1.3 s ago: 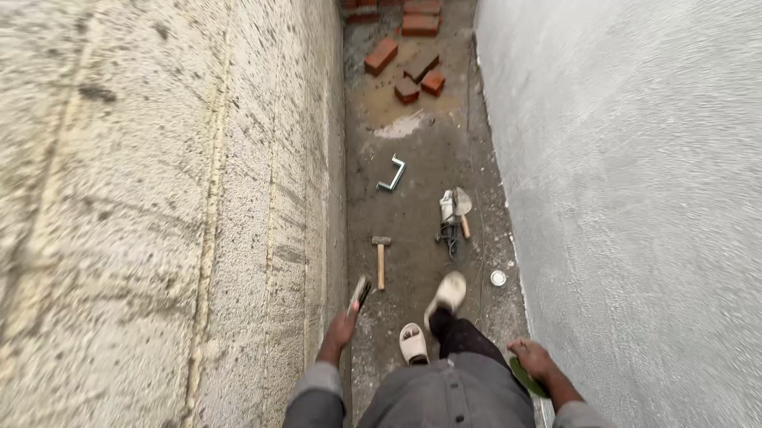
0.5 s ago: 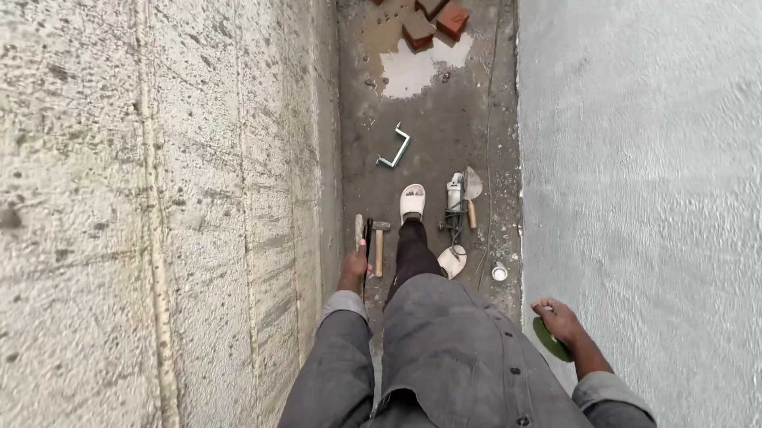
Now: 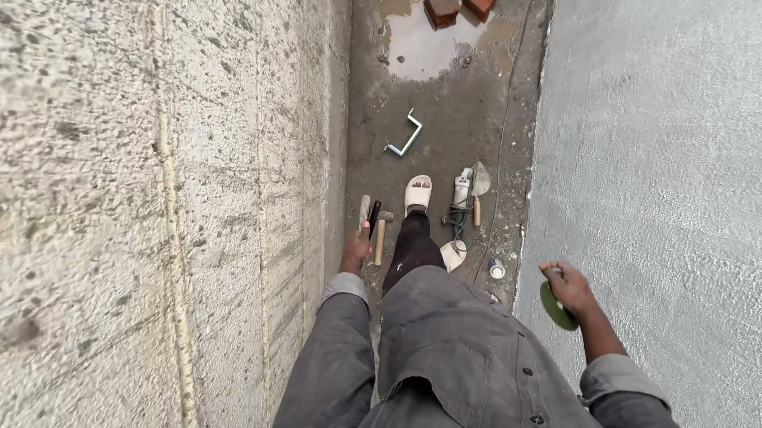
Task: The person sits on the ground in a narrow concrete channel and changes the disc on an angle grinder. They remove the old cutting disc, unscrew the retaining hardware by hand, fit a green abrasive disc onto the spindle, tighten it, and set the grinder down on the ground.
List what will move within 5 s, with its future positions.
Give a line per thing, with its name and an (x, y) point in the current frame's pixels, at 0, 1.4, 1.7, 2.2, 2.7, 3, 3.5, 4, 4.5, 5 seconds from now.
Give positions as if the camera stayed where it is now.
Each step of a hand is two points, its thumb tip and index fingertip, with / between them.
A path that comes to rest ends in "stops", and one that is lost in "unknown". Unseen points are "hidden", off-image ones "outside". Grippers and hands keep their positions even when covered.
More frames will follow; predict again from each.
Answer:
white angle grinder with cutting disc and cord: (461, 201) (461, 201) (461, 201) (461, 201) (484, 171) (523, 174) (527, 158) (504, 117) (521, 141) (517, 144)
green abrasive disc: (556, 307) (513, 311) (499, 278) (471, 224) (465, 215) (495, 222) (509, 244) (526, 244) (523, 223) (506, 217)
pair of chisels, steel and black: (369, 216) (384, 176) (384, 176) hidden hidden hidden hidden hidden hidden hidden
left hand: (366, 222)/(351, 229) (467, 227)/(460, 227) (492, 211)/(487, 210) (519, 194)/(515, 192) (531, 155)/(527, 155) (523, 163)/(510, 136) (530, 154)/(535, 155) (517, 122)/(515, 115) (533, 133)/(531, 134) (512, 120)/(525, 129)
right hand: (543, 267)/(546, 272) (514, 283)/(513, 290) (508, 248)/(508, 256) (485, 199)/(485, 202) (465, 195)/(478, 198) (503, 190)/(492, 191) (497, 213)/(509, 207) (516, 219)/(500, 219) (533, 190)/(541, 183) (499, 187)/(522, 175)

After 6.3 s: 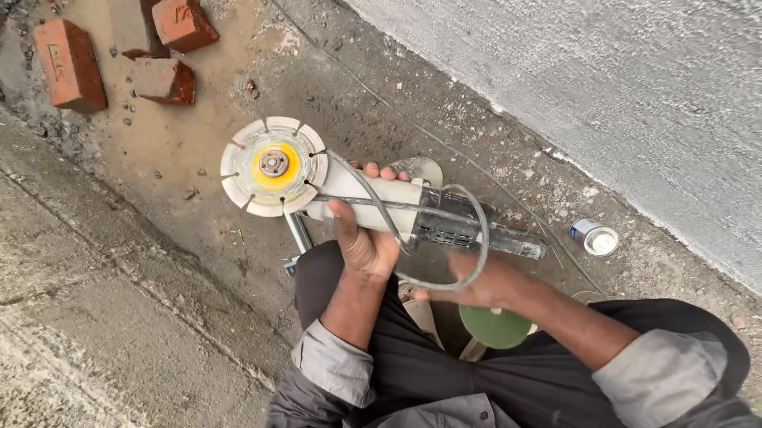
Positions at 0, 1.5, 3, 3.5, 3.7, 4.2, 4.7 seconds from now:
white angle grinder with cutting disc and cord: (369, 202) (336, 170) (253, 205) (274, 219) (311, 210) (420, 236) (460, 247)
green abrasive disc: (495, 321) (604, 277) (541, 308) (529, 332) (525, 295) hidden hidden
left hand: (333, 211)/(357, 166) (386, 186)/(353, 145) (216, 236)/(249, 182) (213, 247)/(282, 193) (245, 227)/(312, 179) (362, 180)/(439, 198) (444, 230)/(437, 173)
right hand: (419, 302)/(442, 258) (565, 204)/(561, 231) (494, 278)/(505, 286) (472, 310)/(492, 307) (486, 275)/(496, 266) (456, 302)/(466, 226) (444, 306)/(454, 283)

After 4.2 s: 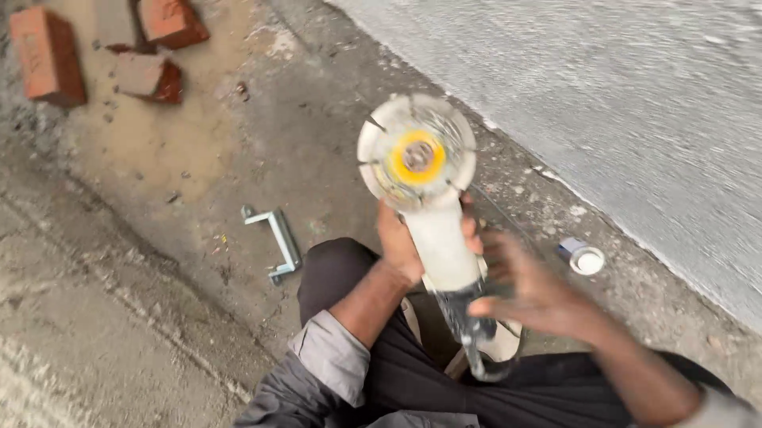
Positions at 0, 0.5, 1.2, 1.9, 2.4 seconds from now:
white angle grinder with cutting disc and cord: (441, 238) (475, 254) (469, 259) (457, 264) (447, 262)
left hand: (388, 183)/(461, 202) (462, 235)/(456, 183) (481, 261)/(466, 198) (470, 284)/(459, 218) (444, 271)/(437, 219)
right hand: (472, 304)/(482, 234) (457, 311)/(466, 291) (482, 280)/(513, 226) (560, 233)/(535, 206) (537, 253)/(523, 244)

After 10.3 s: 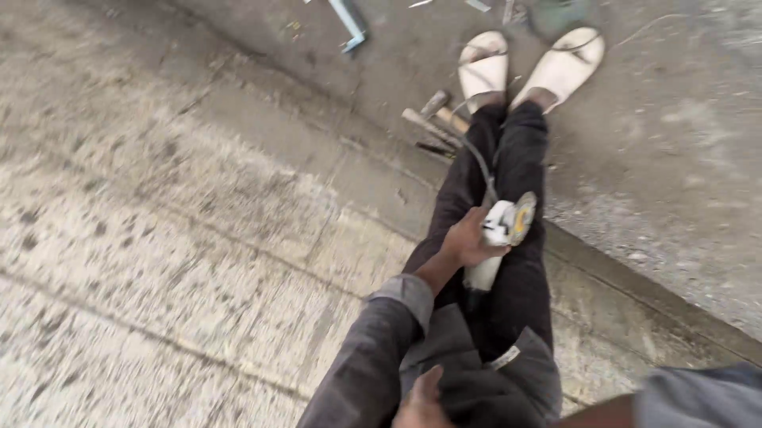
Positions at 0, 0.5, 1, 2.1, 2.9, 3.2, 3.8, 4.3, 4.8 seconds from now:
white angle grinder with cutting disc and cord: (495, 244) (476, 247) (447, 246) (472, 241) (459, 229) (456, 228) (459, 221) (466, 219) (481, 222)
left hand: (507, 250)/(493, 210) (484, 252)/(473, 211) (458, 246)/(454, 215) (464, 257)/(471, 205) (455, 241)/(463, 189) (459, 239)/(467, 188) (446, 225)/(458, 185) (466, 174)/(468, 179) (472, 170)/(478, 176)
right hand: outside (456, 407)/(441, 391) (529, 168)/(529, 153) (522, 200)/(482, 198) (508, 191)/(495, 191) (483, 228)/(481, 230) (491, 192)/(485, 202) (501, 166)/(491, 196) (524, 189)/(497, 215)

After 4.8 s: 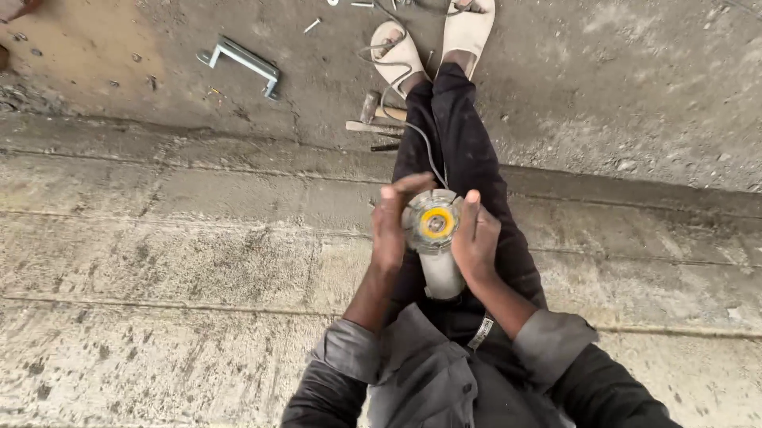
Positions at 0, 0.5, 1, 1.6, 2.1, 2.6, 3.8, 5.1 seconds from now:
white angle grinder with cutting disc and cord: (439, 244) (436, 235) (434, 240) (436, 235) (441, 234) (451, 230) (461, 228) (456, 218)
left hand: (409, 200)/(426, 198) (427, 247)/(421, 213) (426, 249)/(417, 211) (425, 246)/(421, 208) (419, 192)/(439, 187) (440, 186)/(447, 186) (433, 183)/(455, 168) (430, 194)/(428, 225)
right hand: (469, 200)/(460, 229) (472, 177)/(468, 200) (470, 201)/(468, 211) (452, 155)/(464, 190) (466, 158)/(475, 196) (491, 152)/(495, 196) (496, 164)/(481, 196) (495, 154)/(485, 195)

